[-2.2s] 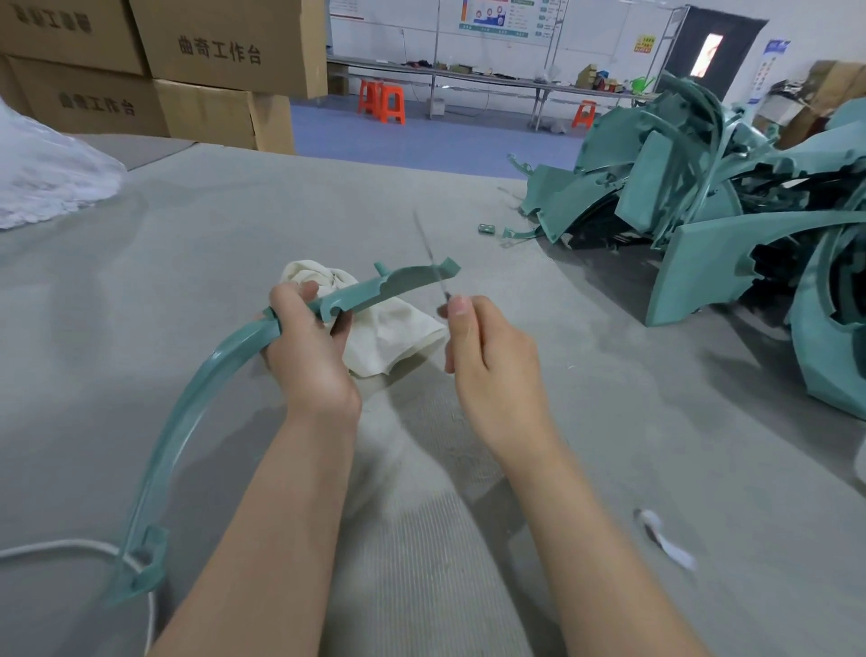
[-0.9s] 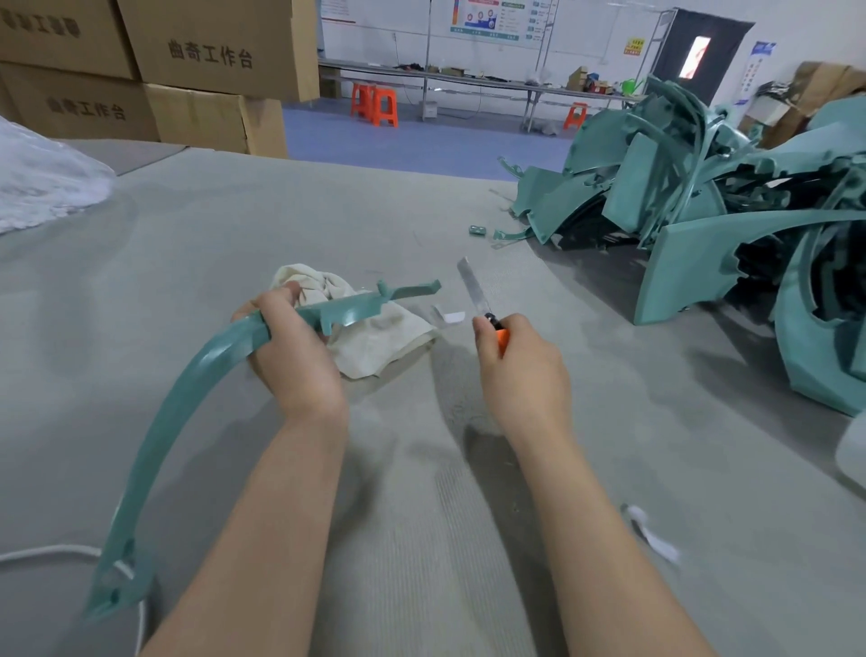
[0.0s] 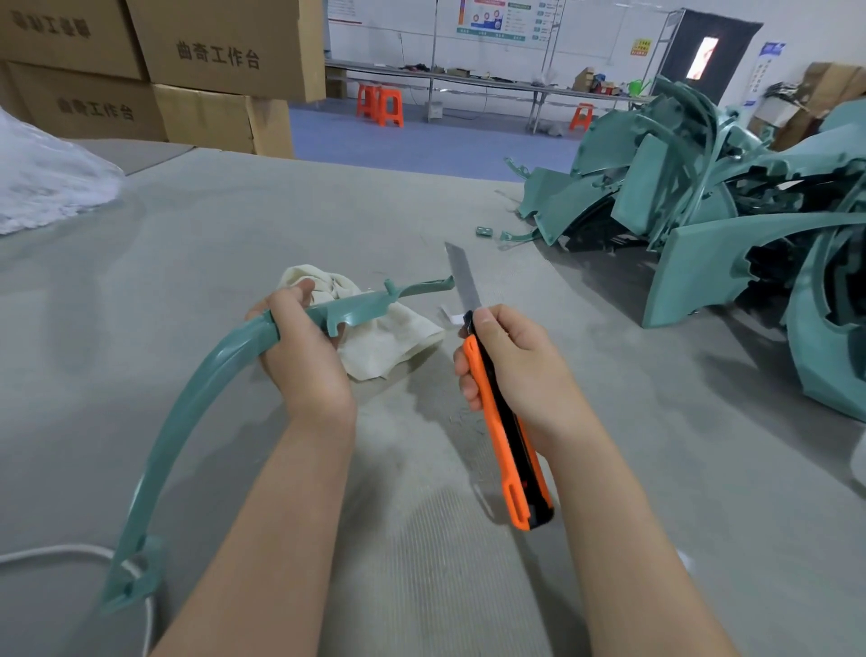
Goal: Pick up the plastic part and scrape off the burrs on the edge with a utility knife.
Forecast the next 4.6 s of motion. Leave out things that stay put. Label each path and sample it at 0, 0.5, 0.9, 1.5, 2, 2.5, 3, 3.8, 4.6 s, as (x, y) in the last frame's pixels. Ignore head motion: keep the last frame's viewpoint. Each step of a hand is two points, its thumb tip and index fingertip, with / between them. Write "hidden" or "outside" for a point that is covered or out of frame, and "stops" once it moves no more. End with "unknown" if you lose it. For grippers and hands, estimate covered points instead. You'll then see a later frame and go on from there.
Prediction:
curved green plastic part: (254, 336) (259, 332) (258, 331) (245, 323) (255, 313) (254, 315) (244, 315) (240, 323) (236, 330)
orange and black utility knife: (492, 393) (469, 398) (476, 395) (514, 392) (503, 406) (497, 401) (487, 403) (488, 387) (446, 402)
left hand: (296, 293)/(306, 287) (291, 293)/(307, 286) (296, 293)/(308, 283) (288, 285)/(286, 283) (304, 279)/(298, 274) (302, 282)/(295, 277) (287, 284)/(282, 276) (282, 283)/(282, 281) (275, 284)/(287, 281)
right hand: (476, 309)/(460, 339) (440, 320)/(429, 360) (442, 318)/(433, 360) (482, 317)/(474, 353) (463, 335)/(460, 374) (460, 326)/(455, 368) (450, 331)/(446, 373) (461, 307)/(448, 346) (423, 317)/(413, 362)

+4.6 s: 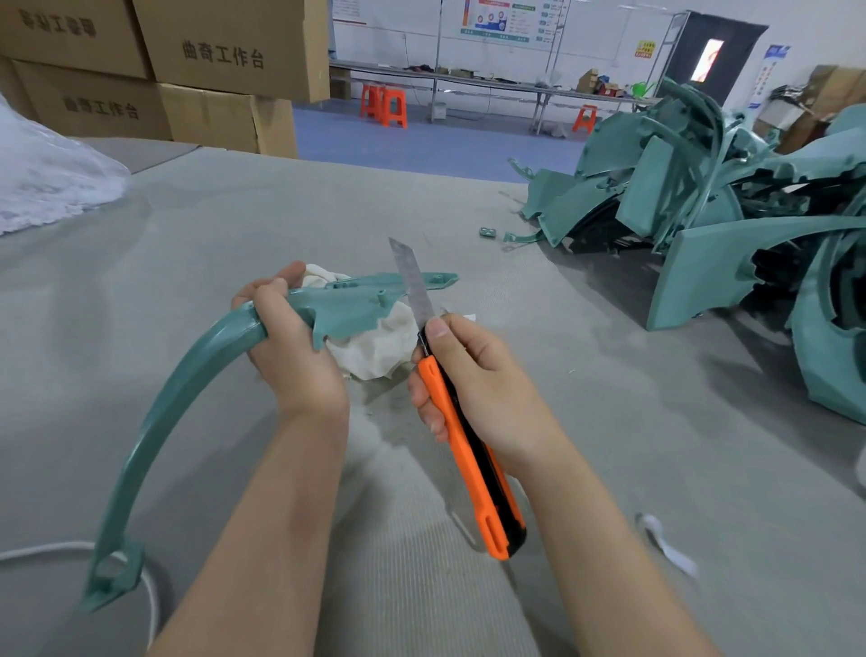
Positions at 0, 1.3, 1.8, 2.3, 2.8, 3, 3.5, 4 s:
curved green plastic part: (241, 329) (245, 335) (246, 338) (247, 340) (254, 336) (267, 330) (288, 338) (301, 344)
orange and black utility knife: (451, 402) (456, 388) (434, 403) (421, 406) (434, 406) (447, 399) (443, 374) (446, 368)
left hand: (280, 283)/(292, 280) (283, 294)/(300, 291) (286, 297)/(306, 293) (291, 299)/(308, 300) (301, 293)/(318, 299) (317, 289)/(327, 300) (321, 278)/(343, 280) (332, 276)/(360, 283)
right hand: (428, 318)/(417, 362) (447, 307)/(438, 348) (419, 320)/(411, 364) (401, 325)/(392, 368) (403, 332)/(407, 377) (422, 325)/(420, 371) (436, 309)/(435, 357) (441, 305)/(440, 353)

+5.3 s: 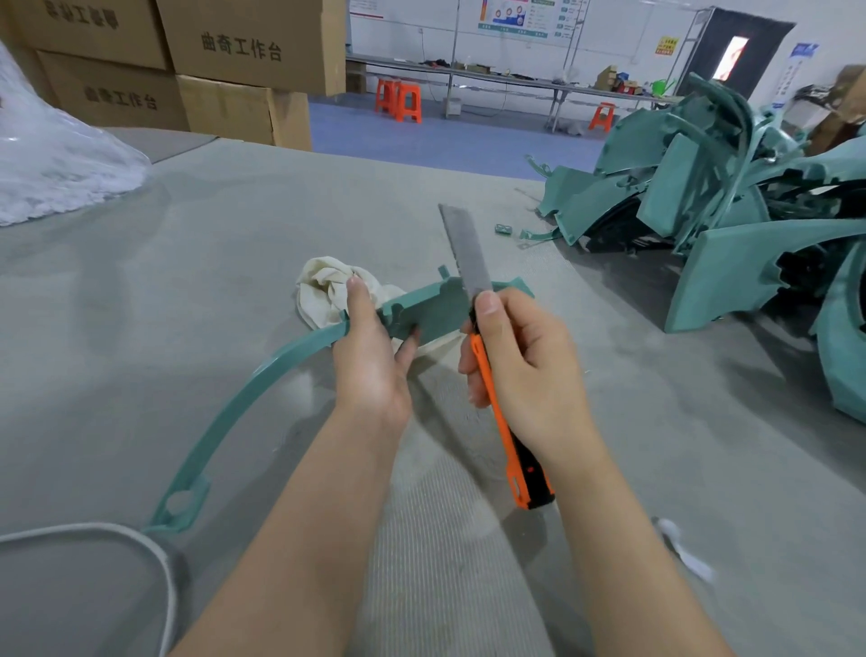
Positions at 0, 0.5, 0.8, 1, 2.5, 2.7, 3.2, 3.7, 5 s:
curved green plastic part: (325, 337) (334, 332) (345, 327) (342, 325) (314, 321) (315, 323) (308, 325) (306, 328) (314, 325)
orange and black utility knife: (484, 368) (468, 362) (472, 379) (478, 376) (519, 390) (507, 393) (495, 399) (516, 372) (558, 367)
left hand: (360, 275)/(378, 282) (360, 264)/(396, 288) (363, 259)/(398, 300) (361, 261)/(391, 289) (325, 263)/(353, 274) (330, 264)/(356, 275) (337, 273)/(351, 277) (345, 278)/(352, 283) (354, 271)/(373, 278)
right hand: (478, 292)/(470, 342) (418, 325)/(427, 346) (439, 319)/(428, 344) (445, 319)/(440, 332) (512, 295)/(498, 346) (497, 294)/(482, 351) (472, 299)/(456, 358) (514, 268)/(479, 327) (525, 294)/(540, 290)

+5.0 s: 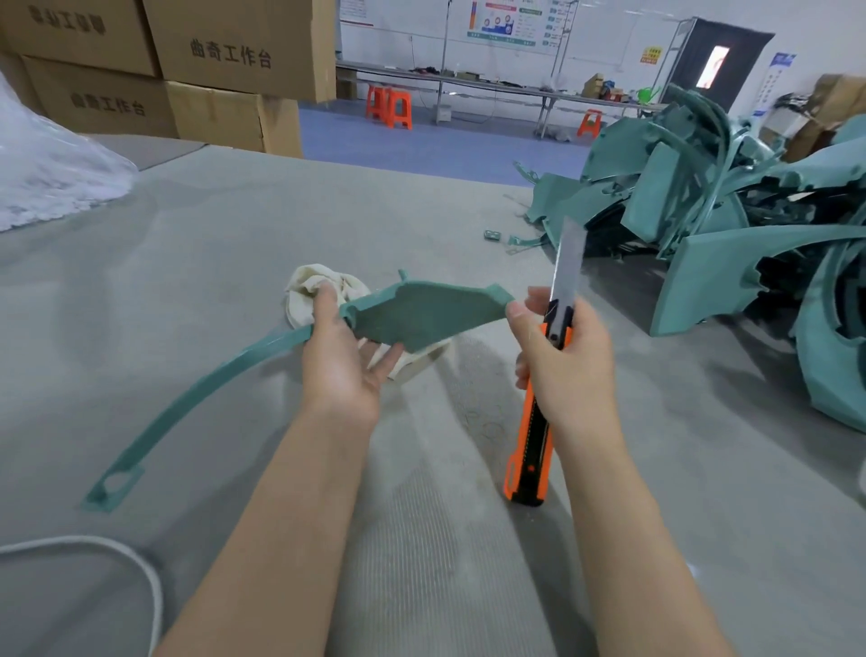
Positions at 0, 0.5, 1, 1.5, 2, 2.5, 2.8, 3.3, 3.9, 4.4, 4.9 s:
curved green plastic part: (303, 333) (369, 266) (370, 291) (374, 297) (381, 302) (388, 290) (383, 287) (383, 287) (385, 293) (386, 293) (393, 288)
orange and black utility knife: (544, 373) (541, 378) (542, 370) (532, 368) (476, 377) (514, 366) (501, 371) (482, 375) (528, 356) (509, 366) (415, 393)
left hand: (342, 279)/(361, 286) (388, 279)/(394, 266) (410, 290)/(413, 274) (410, 297)/(414, 286) (415, 299)/(423, 291) (411, 294)/(427, 286) (408, 293)/(422, 284) (406, 293)/(417, 285) (415, 300)/(427, 295) (416, 303)/(427, 297) (393, 284)/(413, 278)
right hand: (511, 301)/(525, 297) (514, 315)/(516, 331) (570, 284)/(529, 323) (548, 283)/(517, 342) (470, 298)/(465, 361) (521, 285)/(503, 345) (501, 289)/(487, 353) (473, 301)/(467, 362) (550, 282)/(521, 341) (518, 285)/(493, 344) (404, 337)/(420, 390)

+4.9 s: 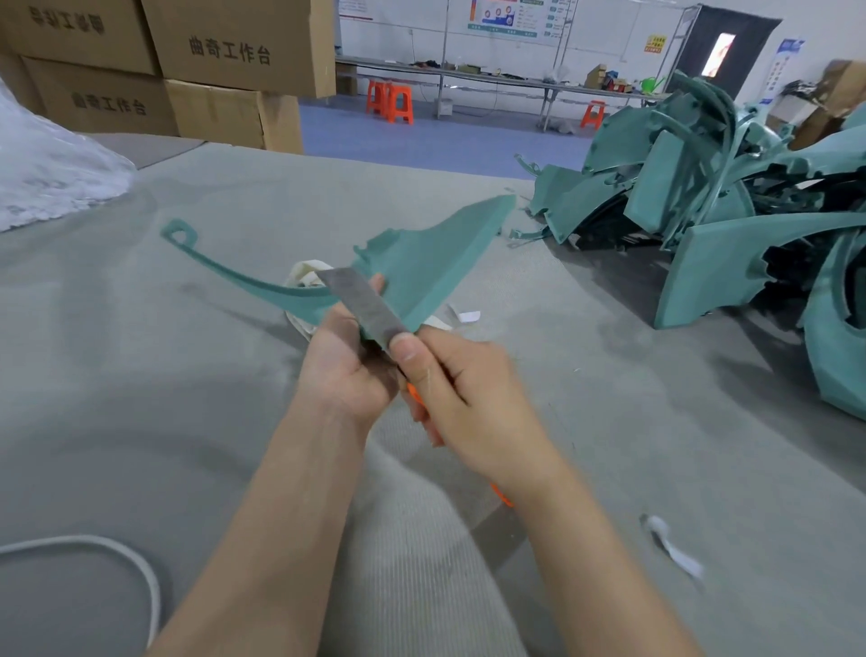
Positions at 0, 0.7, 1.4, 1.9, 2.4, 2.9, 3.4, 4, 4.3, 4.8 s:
curved green plastic part: (390, 282) (376, 281) (366, 305) (361, 305) (368, 308) (367, 308) (364, 310) (364, 311) (367, 313) (376, 322)
orange and black utility knife: (411, 387) (530, 369) (562, 352) (549, 353) (513, 357) (528, 352) (529, 352) (472, 366) (474, 367) (440, 343)
left hand: (390, 278)/(410, 271) (418, 261)/(429, 242) (397, 292)/(401, 272) (405, 297)/(410, 285) (414, 298)/(423, 289) (413, 301)/(421, 292) (413, 303)/(421, 291) (416, 303)/(425, 290) (422, 306)/(431, 294) (442, 300)/(482, 306)
right hand: (400, 331)/(416, 385) (504, 296)/(506, 284) (596, 268)/(545, 311) (562, 272)/(534, 331) (509, 285)/(500, 348) (530, 281)/(513, 340) (531, 280)/(517, 342) (463, 308)/(469, 361) (463, 304)/(470, 361) (428, 323)/(441, 370)

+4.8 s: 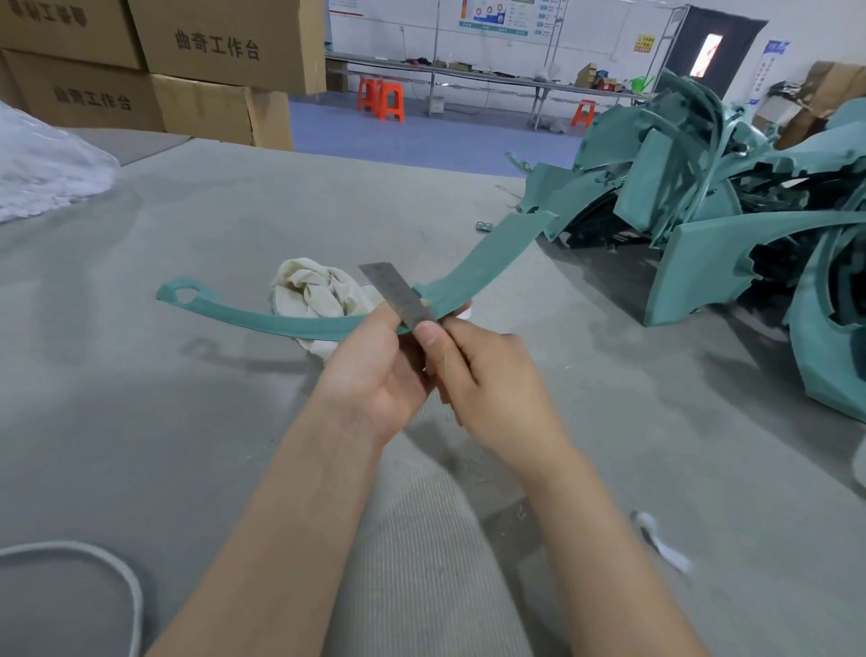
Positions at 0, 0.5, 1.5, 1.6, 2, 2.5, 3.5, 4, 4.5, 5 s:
curved green plastic part: (365, 321) (426, 310) (378, 345) (377, 345) (375, 344) (376, 345) (373, 346) (368, 341) (355, 338) (372, 353)
orange and black utility knife: (430, 341) (540, 353) (505, 374) (504, 374) (499, 377) (486, 378) (452, 396) (475, 381) (498, 334) (473, 353)
left hand: (432, 299)/(472, 304) (476, 308)/(468, 271) (423, 292)/(423, 292) (426, 294)/(426, 291) (428, 293)/(431, 290) (425, 296)/(426, 296) (421, 305)/(424, 311) (423, 295)/(424, 298) (404, 281)/(410, 277) (407, 280)/(412, 296)
right hand: (418, 321)/(431, 369) (521, 286)/(520, 311) (493, 292)/(485, 357) (488, 293)/(484, 360) (483, 294)/(476, 362) (471, 298)/(465, 365) (433, 320)/(438, 383) (462, 301)/(452, 364) (506, 279)/(462, 297) (438, 318)/(455, 351)

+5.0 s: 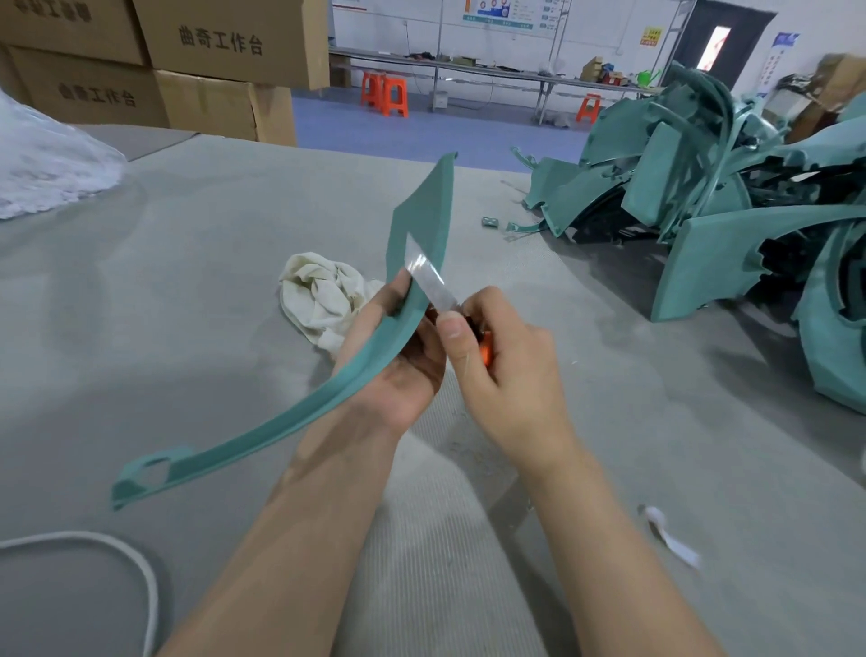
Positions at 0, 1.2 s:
left hand: (415, 274)/(420, 290) (431, 290)/(440, 294)

